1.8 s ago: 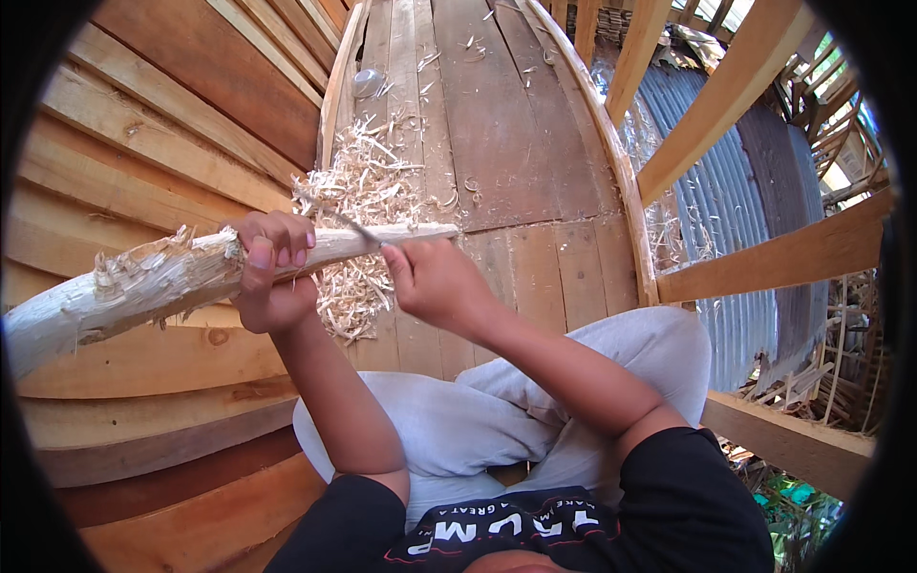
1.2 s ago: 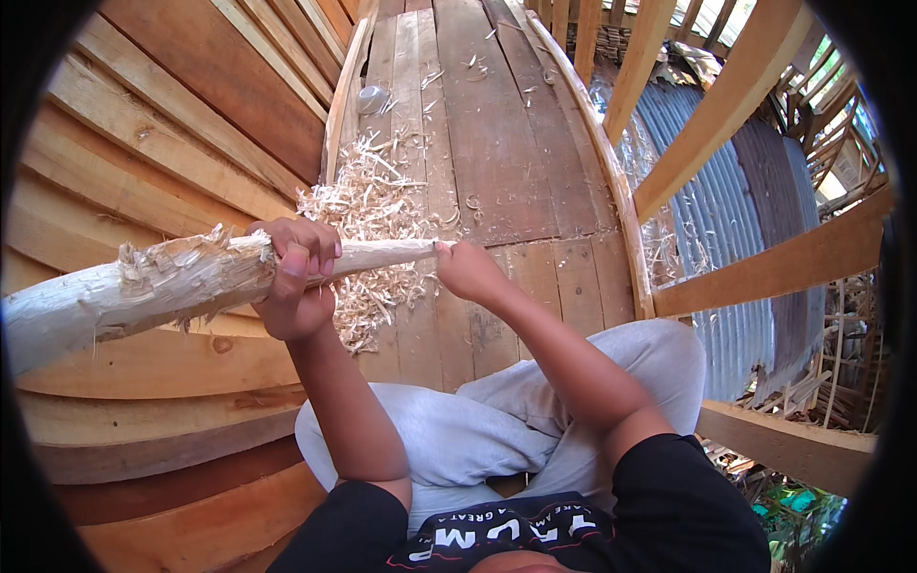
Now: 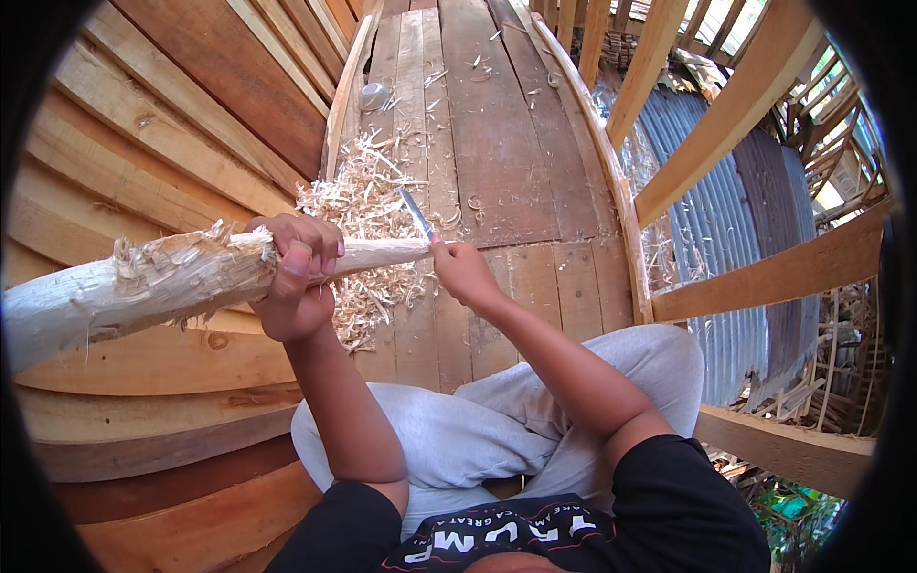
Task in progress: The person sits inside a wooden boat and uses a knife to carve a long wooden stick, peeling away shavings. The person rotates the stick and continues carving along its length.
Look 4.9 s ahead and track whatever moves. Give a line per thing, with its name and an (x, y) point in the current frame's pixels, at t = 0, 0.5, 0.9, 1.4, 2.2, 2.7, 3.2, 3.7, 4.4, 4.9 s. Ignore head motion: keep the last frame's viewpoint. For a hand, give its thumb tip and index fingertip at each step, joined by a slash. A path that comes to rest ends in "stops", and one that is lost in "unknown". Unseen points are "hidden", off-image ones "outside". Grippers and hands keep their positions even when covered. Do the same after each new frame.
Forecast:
long tapered wooden stick: (246, 268) (249, 267) (241, 279) (193, 311) (218, 318) (207, 317) (164, 354) (146, 366) (141, 363) (137, 373)
dark-handled knife: (423, 223) (418, 223) (434, 254) (471, 228) (421, 220) (446, 245) (540, 204) (450, 203) (502, 223) (477, 269)
left hand: (295, 257)/(285, 251) (297, 257)/(286, 251) (292, 263)/(282, 264) (235, 293)/(236, 293) (268, 297)/(260, 292) (252, 299)/(253, 299) (191, 334)/(196, 333) (168, 349)/(175, 348) (167, 350)/(174, 346) (161, 360)/(167, 356)
right hand: (434, 233)/(443, 273) (424, 236)/(440, 275) (433, 236)/(454, 269) (467, 215)/(480, 249) (434, 223)/(453, 261) (437, 222)/(465, 256) (538, 196)/(524, 220) (464, 229)/(462, 217) (475, 255)/(485, 237) (486, 314)/(486, 304)

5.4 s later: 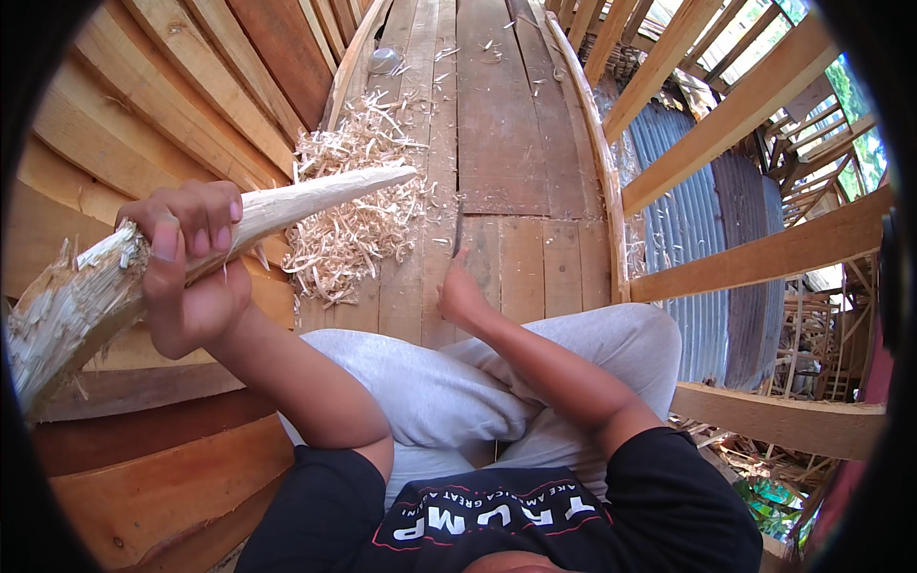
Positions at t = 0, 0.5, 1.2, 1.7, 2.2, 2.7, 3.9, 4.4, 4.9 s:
long tapered wooden stick: (129, 261) (130, 260) (127, 264) (137, 256) (142, 251) (141, 251) (145, 245) (149, 242) hidden
dark-handled knife: (457, 241) (438, 275) (441, 249) (434, 293) (443, 237) (482, 275) (492, 229) (497, 179) (477, 252)
left hand: (164, 245)/(170, 247) (166, 245)/(171, 247) (159, 255)/(164, 255) (168, 247)/(173, 249) (176, 244)/(180, 246) (172, 246)/(179, 244) (183, 233)/(183, 243) (185, 231)/(188, 238) unknown
right hand: (440, 294)/(457, 260) (425, 314)/(435, 281) (474, 254)/(464, 242) (459, 280)/(449, 268) (472, 248)/(463, 235) (504, 252)/(492, 242) (521, 220)/(512, 208) (520, 198)/(513, 187) (502, 231)/(494, 220)

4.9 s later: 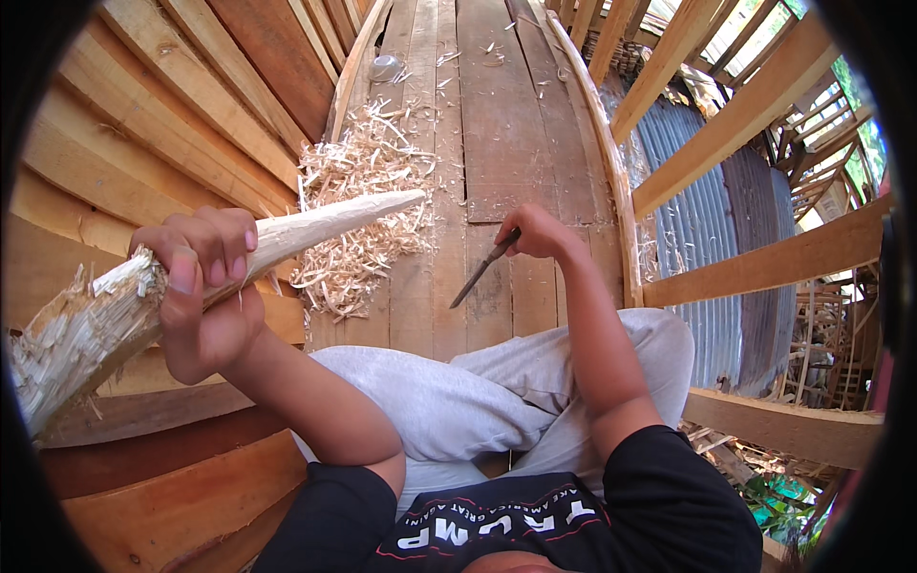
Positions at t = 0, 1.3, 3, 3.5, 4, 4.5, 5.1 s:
long tapered wooden stick: hidden (117, 303) (115, 311) (125, 289) (203, 166) (236, 170) (249, 173)
dark-handled knife: (486, 265) (467, 244) (467, 244) (444, 271) (515, 251) (502, 191) (467, 194)
pile of wood shavings: (360, 203) (351, 214) (352, 174) (366, 171) stops
right hand: (511, 238)/(503, 228) (408, 297)/(381, 281) (356, 223)/(376, 185) (470, 240)/(465, 217) (528, 251)/(526, 248) (478, 222)/(482, 217) (444, 228)/(449, 223)

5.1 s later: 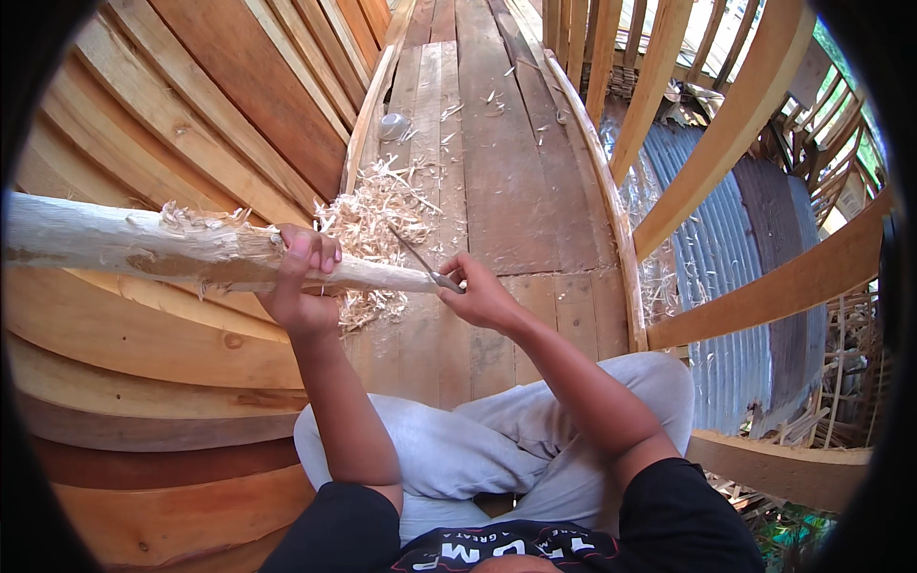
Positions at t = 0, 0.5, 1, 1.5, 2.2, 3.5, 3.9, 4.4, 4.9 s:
long tapered wooden stick: (251, 256) (271, 257) (265, 270) (273, 262) (277, 263) (269, 258) (300, 267) (282, 268) (287, 260)
dark-handled knife: (428, 268) (421, 277) (408, 283) (435, 268) (447, 270) (434, 271) (465, 285) (415, 275) (442, 272)
left hand: (301, 242)/(294, 241) (316, 242)/(303, 239) (313, 251)/(301, 252) (317, 244)/(303, 246) (323, 244)/(311, 246) (315, 240)/(301, 243) (343, 241)/(336, 247) (318, 238)/(314, 245) (321, 236)/(318, 252)
right hand: (441, 286)/(447, 280) (452, 274)/(458, 307) (443, 274)/(450, 306) (452, 276)/(454, 305) (453, 273)/(457, 307) (453, 271)/(457, 302) (477, 284)/(482, 300) (442, 269)/(451, 305) (450, 267)/(455, 298)

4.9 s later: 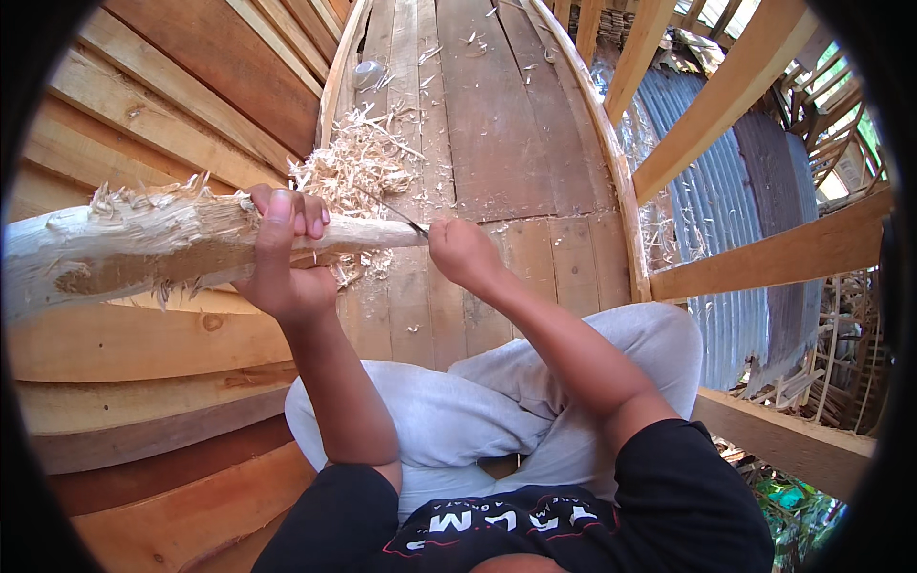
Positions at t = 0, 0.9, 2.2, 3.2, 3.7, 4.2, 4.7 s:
long tapered wooden stick: (236, 236) (219, 247) (227, 237) (217, 250) (209, 233) (231, 225) (206, 264)
dark-handled knife: (414, 226) (393, 238) (433, 224) (411, 231) (424, 226) (427, 234) (394, 224)
left hand: (271, 203)/(271, 221) (253, 217)/(257, 232) (265, 218)/(258, 223) (257, 229)/(252, 230) (248, 217)/(246, 218) (276, 208)/(272, 213) (244, 238)/(241, 244)
right hand: (430, 218)/(438, 252) (425, 226)/(436, 257) (453, 227)/(459, 248) (437, 228)/(445, 252) (437, 237)/(446, 263) (431, 239)/(443, 255) (407, 243)/(421, 264)

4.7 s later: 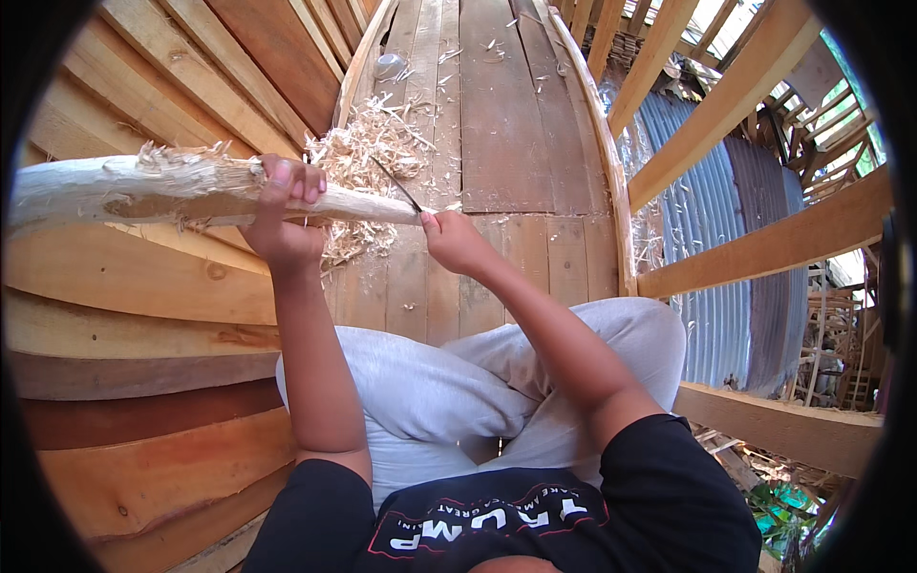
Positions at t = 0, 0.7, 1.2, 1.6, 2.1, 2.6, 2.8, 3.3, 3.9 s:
long tapered wooden stick: (241, 191) (225, 212) (213, 209) (211, 210) (209, 216) (220, 214) (223, 211) (239, 203) (245, 200)
dark-handled knife: (410, 199) (389, 218) (448, 219) (445, 218) (448, 223) (460, 234) (458, 226) stops
left hand: (284, 171)/(278, 179) (259, 186)/(259, 193) (238, 185)/(244, 198) (235, 185)/(240, 197) (232, 193)/(238, 207) (246, 191)/(247, 201) (252, 187)/(251, 198) (275, 182)/(269, 188) (288, 179)/(270, 175)
right hand: (420, 217)/(429, 241) (417, 224)/(429, 242) (453, 225)/(462, 240) (452, 226)/(463, 242) (460, 235)/(474, 249) (463, 239)/(479, 245) (460, 234)/(474, 240) (474, 239)/(484, 243) (470, 233)/(488, 243)

